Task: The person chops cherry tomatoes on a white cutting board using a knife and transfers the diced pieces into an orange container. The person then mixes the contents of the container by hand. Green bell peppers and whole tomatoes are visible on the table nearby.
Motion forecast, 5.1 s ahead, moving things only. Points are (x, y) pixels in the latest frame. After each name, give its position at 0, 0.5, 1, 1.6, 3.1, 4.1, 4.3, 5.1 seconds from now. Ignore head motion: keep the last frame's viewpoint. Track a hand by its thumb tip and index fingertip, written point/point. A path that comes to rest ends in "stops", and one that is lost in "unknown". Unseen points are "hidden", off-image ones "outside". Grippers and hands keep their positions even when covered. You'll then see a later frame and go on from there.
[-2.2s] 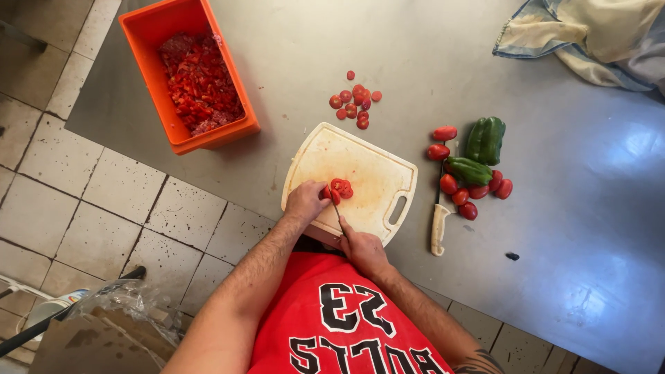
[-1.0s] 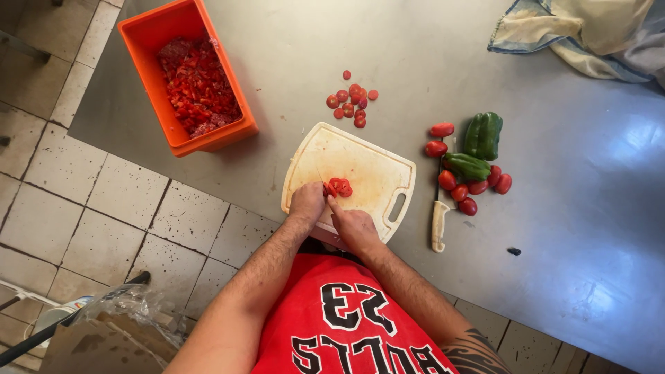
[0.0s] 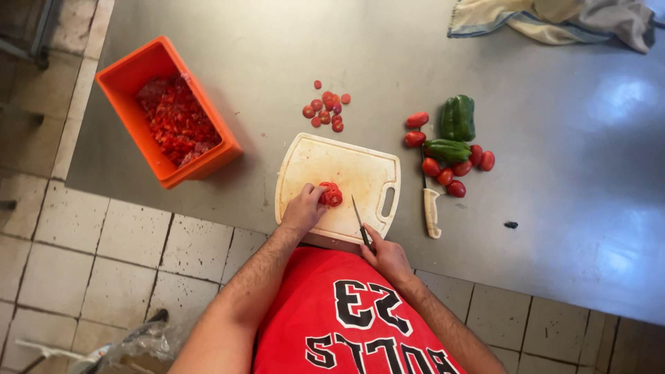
green-handled knife: (361, 223) (348, 222) (337, 224) (346, 222) (360, 224) (345, 217) (339, 214) (336, 211)
left hand: (325, 208)/(325, 190) (329, 205)/(332, 194) (327, 210)/(332, 196) (333, 193)/(326, 171) (344, 207)/(342, 208) (333, 213)/(329, 197) (332, 215)/(327, 196) (327, 205)/(323, 201)
right hand: (363, 249)/(364, 223) (347, 245)/(348, 224) (340, 252)/(340, 230) (343, 242)/(346, 223) (354, 242)/(361, 226) (339, 239)/(346, 215) (336, 235)/(341, 213) (335, 231)/(335, 208)

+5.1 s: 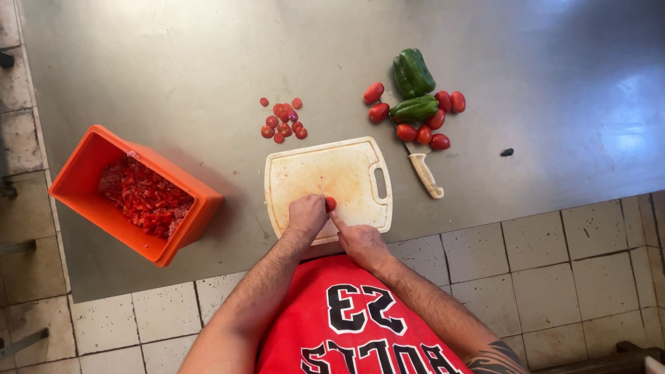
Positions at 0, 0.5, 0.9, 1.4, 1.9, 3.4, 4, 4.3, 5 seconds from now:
green-handled knife: (332, 215) (332, 214) (335, 220) (337, 220) (357, 238) (342, 220) (338, 223) (336, 220) (336, 226)
left hand: (324, 211)/(319, 209) (322, 206)/(322, 209) (323, 208)/(321, 209) (325, 207)/(321, 209) (324, 214)/(334, 190) (332, 215)/(323, 199) (329, 218)/(317, 206) stops
right hand: (339, 235)/(330, 213) (337, 234)/(330, 214) (341, 241)/(334, 221) (346, 239)/(336, 219) (368, 267)/(360, 242) (349, 241)/(344, 218) (342, 244)/(337, 222) stops

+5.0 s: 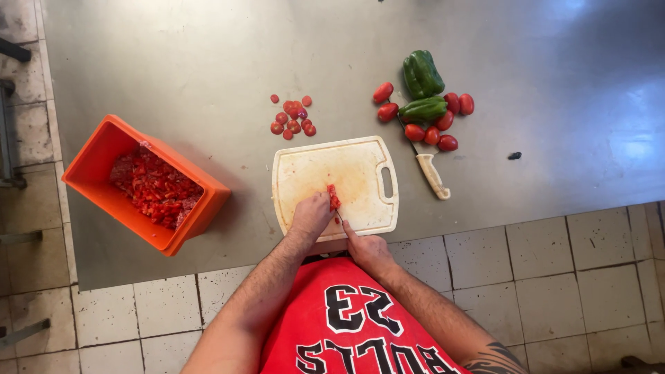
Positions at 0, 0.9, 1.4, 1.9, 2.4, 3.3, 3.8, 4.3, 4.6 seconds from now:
green-handled knife: (342, 222) (332, 217) (330, 213) (332, 216) (324, 213) (342, 219) (341, 211) (344, 211) (351, 210)
left hand: (333, 208)/(326, 203) (326, 218)/(318, 208) (321, 207)/(321, 209) (320, 205)/(318, 205) (318, 209)/(308, 201) (315, 194)/(309, 183) (332, 195)/(329, 197) (328, 187)/(327, 188) (331, 192)/(326, 191)
right hand: (349, 241)/(342, 219) (338, 242)/(331, 219) (336, 235)/(330, 214) (339, 240)/(333, 218) (329, 236)/(323, 213) (343, 237)/(337, 212) (346, 227)/(338, 206) (349, 233)/(346, 211) (355, 233)/(351, 208)

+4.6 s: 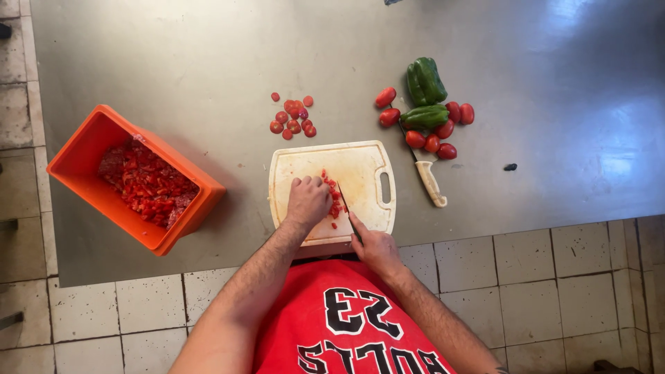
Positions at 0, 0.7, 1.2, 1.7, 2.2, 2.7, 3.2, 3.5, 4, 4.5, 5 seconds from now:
white cutting board: (332, 193) (332, 193) (332, 193) (332, 193) (332, 193) (332, 195) (330, 192) (241, 155) (96, 174) (104, 142) (319, 153)
green-handled knife: (349, 215) (352, 213) (346, 208) (359, 209) (397, 185) (403, 158) (434, 152) (366, 112) (183, 167) (232, 149) (427, 208)
cut tomato pieces: (331, 197) (338, 200) (337, 198) (322, 199) (322, 199) (322, 199) (322, 199) (322, 199) (192, 165) hidden hidden
minced meat and diced tomato mixture: (148, 183) (148, 183) (148, 183) (148, 183) (148, 183) (148, 183) (148, 183) (148, 183) (148, 183) (148, 183) (163, 190)
left hand: (328, 195)/(324, 194) (340, 195)/(335, 195) (337, 195)/(334, 195) (307, 189)/(306, 178) (310, 204)/(304, 187) (279, 203)/(274, 211) (248, 207)/(251, 201) (93, 231)/(106, 217) (61, 233)/(13, 187) (90, 212)/(64, 182) (160, 205)/(138, 181)
right hand: (352, 238)/(349, 213) (357, 234)/(351, 211) (350, 226)/(343, 204) (362, 233)/(363, 224) (386, 203)/(399, 204) (387, 190)/(398, 188) (407, 175)/(413, 183) (303, 145)/(312, 160) (96, 193)/(114, 211) (123, 185)/(140, 207) (366, 200)/(365, 222)

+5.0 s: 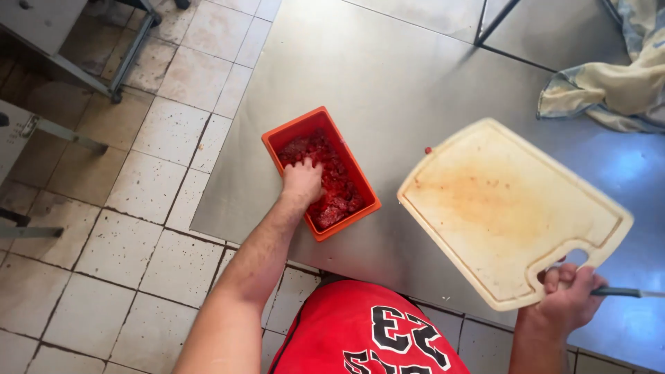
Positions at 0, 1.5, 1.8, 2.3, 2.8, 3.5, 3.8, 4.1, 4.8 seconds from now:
white cutting board: (511, 211) (439, 238) stops
green-handled knife: (630, 293) (455, 259) stops
minced meat and diced tomato mixture: (325, 182) (329, 178) (327, 189) (325, 184) (318, 195) (316, 185) (319, 193) (325, 181) (322, 191)
left hand: (327, 194)/(318, 168) (339, 194)/(326, 161) (346, 161)/(330, 146) (321, 189)/(325, 180) (304, 205)/(306, 201) (285, 175)/(303, 173) (311, 181)/(314, 179) (340, 192)/(353, 173) (336, 191)/(337, 193)
right hand: (584, 266)/(583, 283) (409, 231)/(415, 214) (363, 194)/(368, 192) (365, 189)/(371, 188) (363, 183)/(368, 179) (361, 177)/(364, 172) (364, 156)/(388, 143) (378, 173)/(382, 175) (380, 171)/(385, 169)

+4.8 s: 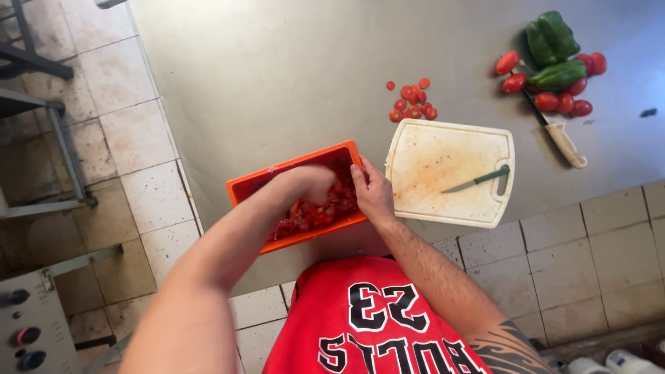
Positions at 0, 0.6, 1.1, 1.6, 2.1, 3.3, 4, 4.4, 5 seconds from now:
minced meat and diced tomato mixture: (314, 206) (319, 195) (313, 199) (311, 199) (295, 193) (315, 200) (294, 205) (307, 205) (314, 199)
left hand: (326, 203)/(328, 200) (327, 195)/(323, 190) (289, 223)/(303, 186) (324, 221)/(331, 178) (350, 191)/(351, 181) (290, 208)/(308, 190) (355, 191)/(346, 172) (327, 215)/(335, 212) (304, 213)/(304, 213)
right hand: (354, 168)/(358, 157) (352, 169)/(357, 158) (349, 168)/(353, 157) (345, 168)/(349, 156) (341, 168)/(345, 156) stops

